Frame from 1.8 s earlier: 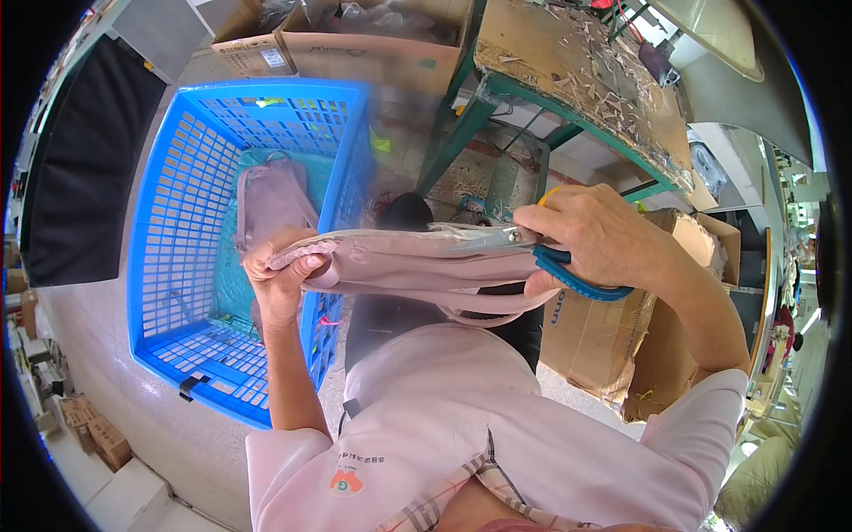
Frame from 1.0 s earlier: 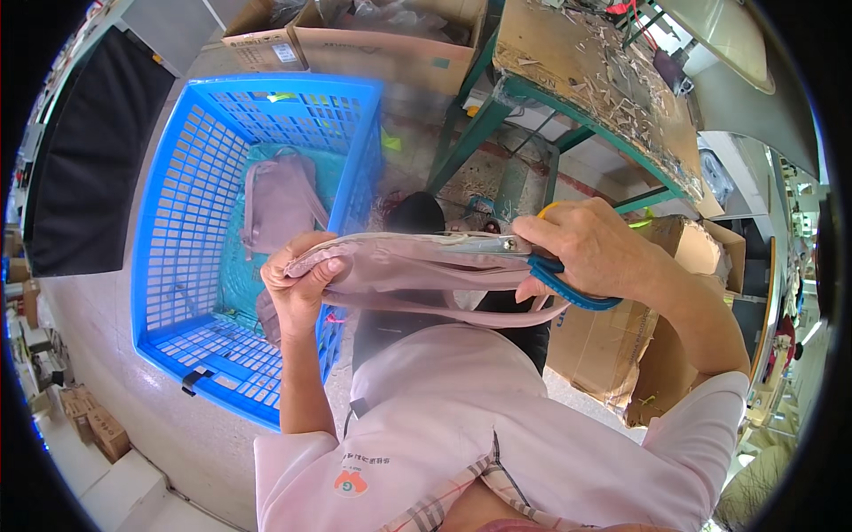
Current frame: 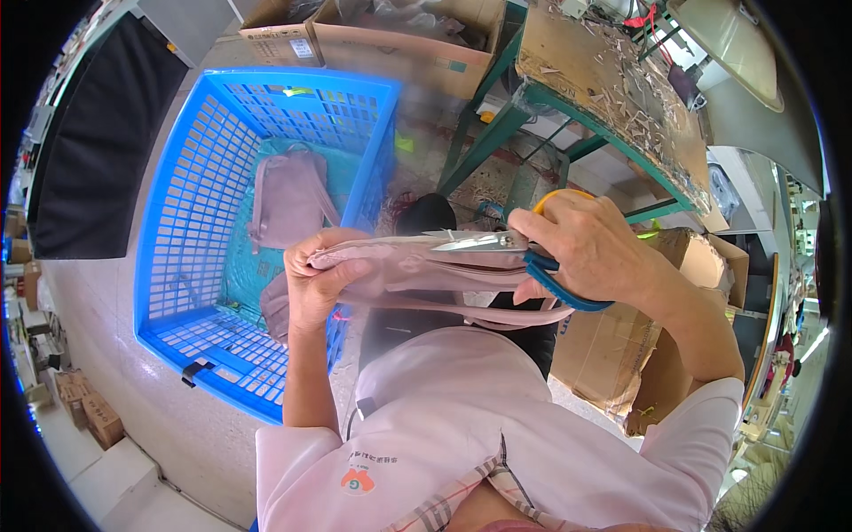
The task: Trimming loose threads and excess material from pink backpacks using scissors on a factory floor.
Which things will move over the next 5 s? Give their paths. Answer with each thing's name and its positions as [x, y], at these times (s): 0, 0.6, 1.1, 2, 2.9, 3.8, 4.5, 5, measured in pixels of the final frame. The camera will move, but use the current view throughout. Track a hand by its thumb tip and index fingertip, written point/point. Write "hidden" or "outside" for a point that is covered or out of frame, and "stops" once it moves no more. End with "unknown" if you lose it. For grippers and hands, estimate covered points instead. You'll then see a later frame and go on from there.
scissors with blue and yellow handles: [518, 242] [506, 242] [499, 243] [501, 243] [496, 248] [486, 248] [477, 238] [469, 253]
pink backpack: [426, 267] [421, 270] [419, 272] [428, 271] [432, 275] [438, 277] [439, 278] [449, 285]
left hand: [367, 262]/[360, 242] [366, 263]/[365, 239] [372, 268]/[376, 241] [392, 258]/[393, 237] [406, 267]/[405, 242] [421, 276]/[419, 246] [426, 281]/[426, 254] [444, 292]/[441, 264]
right hand: [516, 287]/[536, 231] [505, 292]/[524, 234] [499, 294]/[522, 237] [506, 302]/[509, 225] [496, 295]/[511, 239] [487, 297]/[496, 237] [477, 309]/[482, 232] [486, 325]/[472, 242]

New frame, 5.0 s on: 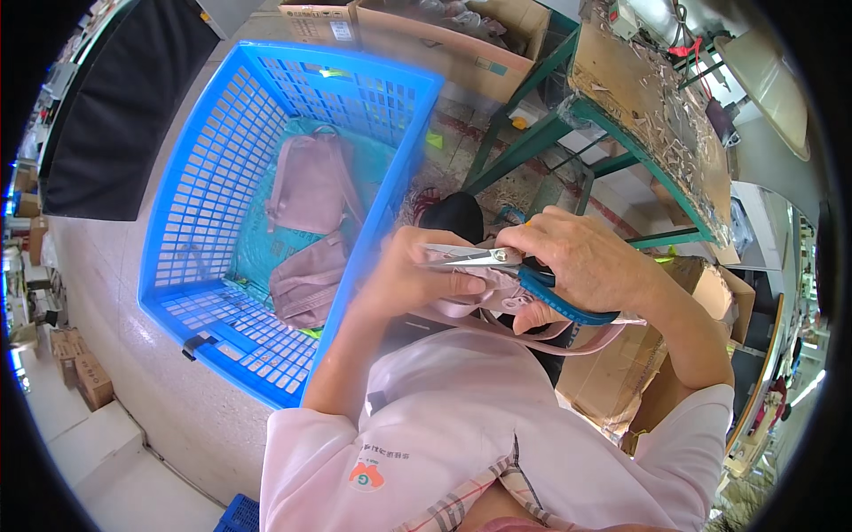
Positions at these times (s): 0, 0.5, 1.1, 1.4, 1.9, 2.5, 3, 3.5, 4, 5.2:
scissors with blue and yellow handles: [511, 258] [512, 260] [537, 220] [541, 224] [599, 190] [687, 224] [597, 295] [671, 252] [710, 252] [711, 256]
pink backpack: [486, 287] [488, 287] [502, 264] [498, 265] [504, 268] [464, 252] [383, 150] [599, 222] [632, 189] [647, 189]
left hand: [478, 293]/[478, 265] [477, 290]/[475, 264] [472, 210]/[475, 223] [467, 197]/[471, 215] [430, 249]/[435, 229] [290, 251]/[277, 210] [315, 352]/[285, 325] [458, 96]/[443, 66] [561, 40]/[552, 22] [637, 61]/[631, 49]
right hand: [519, 331]/[514, 247] [511, 319]/[524, 258] [522, 275]/[519, 231] [523, 272]/[520, 234] [577, 234]/[604, 173] [657, 234]/[677, 205] [578, 400]/[564, 220] [643, 302]/[631, 222] [690, 276]/[688, 226] [697, 269]/[696, 236]

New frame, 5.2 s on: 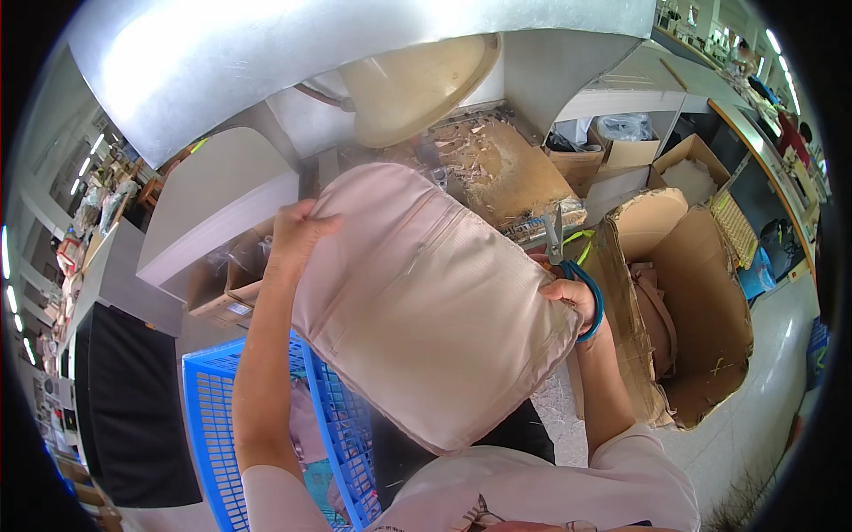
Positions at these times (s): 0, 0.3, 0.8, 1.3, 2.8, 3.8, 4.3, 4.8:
scissors with blue and yellow handles: [558, 259] [553, 252] [537, 235] [535, 251] [520, 274] [488, 311] [479, 318] [468, 325]
pink backpack: [429, 306] [425, 301] [417, 297] [394, 288] [379, 310] [341, 354] [331, 363] [322, 370]
left hand: [340, 222]/[335, 212] [330, 221]/[325, 213] [320, 218]/[315, 209] [291, 225]/[276, 216] [266, 270]/[266, 252] [213, 337]/[214, 311] [200, 350]/[204, 322] [193, 360]/[197, 331]
right hand: [549, 293]/[528, 263] [543, 285]/[521, 257] [528, 266]/[507, 239] [515, 293]/[504, 241] [499, 310]/[509, 258] [475, 355]/[486, 290] [467, 354]/[479, 300] [459, 355]/[473, 310]

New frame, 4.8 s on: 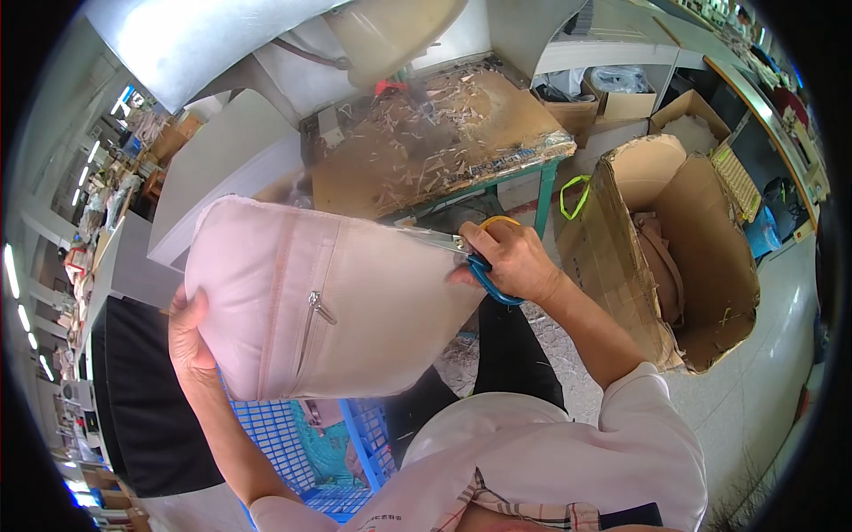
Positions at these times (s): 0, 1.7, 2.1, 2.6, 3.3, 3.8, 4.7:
scissors with blue and yellow handles: [465, 246] [489, 266] [455, 270] [330, 266] [458, 304] [517, 193] [533, 147]
pink backpack: [326, 299] [299, 310] [300, 310] [366, 323] [298, 284] [372, 232] [394, 217]
left hand: [201, 295]/[206, 271] [167, 321]/[178, 293] [169, 323]/[182, 299] [261, 334]/[214, 283] [185, 322]/[200, 295] [250, 288]/[265, 259] [277, 265]/[295, 241]
right hand: [458, 277]/[468, 229] [481, 284]/[477, 258] [430, 292]/[435, 267] [340, 315]/[301, 262] [445, 328]/[441, 294] [496, 223]/[498, 193] [510, 172]/[511, 149]

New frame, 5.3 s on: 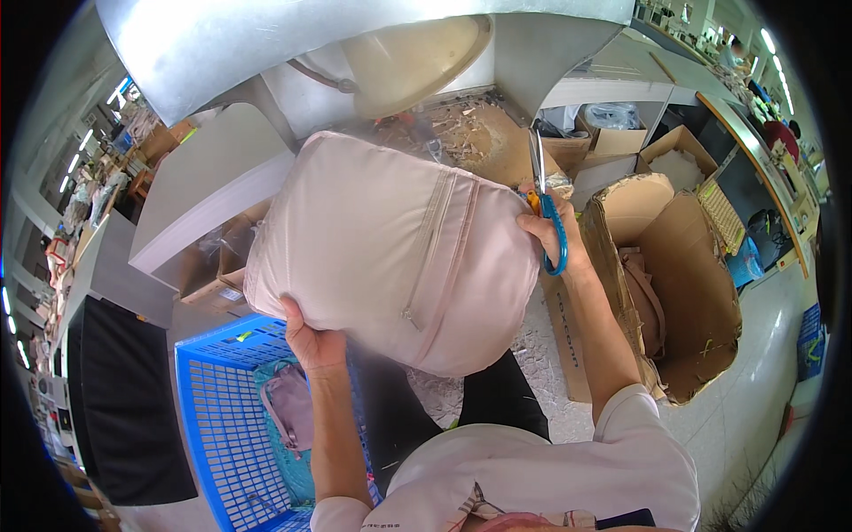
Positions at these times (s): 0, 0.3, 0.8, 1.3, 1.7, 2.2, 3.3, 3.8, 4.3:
scissors with blue and yellow handles: [542, 196] [536, 197] [574, 244] [616, 281] [623, 282] [618, 280] [688, 297] [641, 325] [594, 347]
pink backpack: [397, 253] [392, 256] [418, 281] [458, 306] [463, 298] [460, 300] [524, 299] [707, 254] hidden
left hand: [282, 300]/[298, 274] [281, 309]/[296, 284] [316, 328]/[334, 303] [368, 347]/[378, 325] unknown
right hand: [521, 219]/[521, 195] [515, 222]/[516, 196] [550, 267]/[553, 240] [593, 297]/[595, 271] [600, 298]/[604, 273] [596, 297]/[599, 271] [679, 278]/[670, 262] [606, 289]/[598, 278] [595, 360]/[586, 338]

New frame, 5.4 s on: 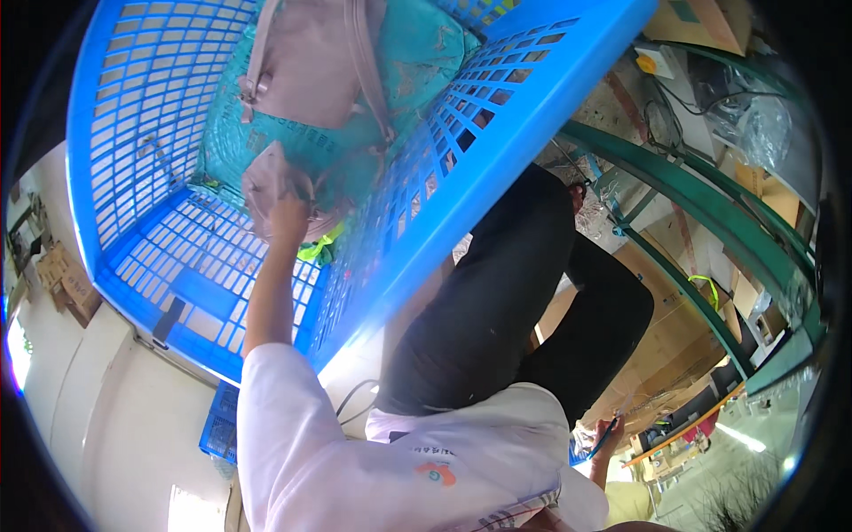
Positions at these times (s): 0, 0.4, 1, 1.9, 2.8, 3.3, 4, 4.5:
scissors with blue and yellow handles: [610, 426] [631, 398] [675, 419] [733, 446] [664, 490] [706, 491] [732, 499] [683, 482]
pink backpack: [286, 197] [132, 304] outside hidden hidden hidden hidden hidden
neon green fabric strip: [318, 247] [293, 153] [521, 466] [490, 435] [353, 428] stops
left hand: [300, 211]/[298, 211] [145, 311]/[138, 308] unknown
right hand: [599, 421]/[612, 413] [631, 387]/[646, 382] [660, 405]/[705, 411] [693, 449]/[743, 433] [614, 516]/[656, 470] [663, 515]/[713, 476] [716, 514]/[758, 476] [653, 500]/[698, 471]

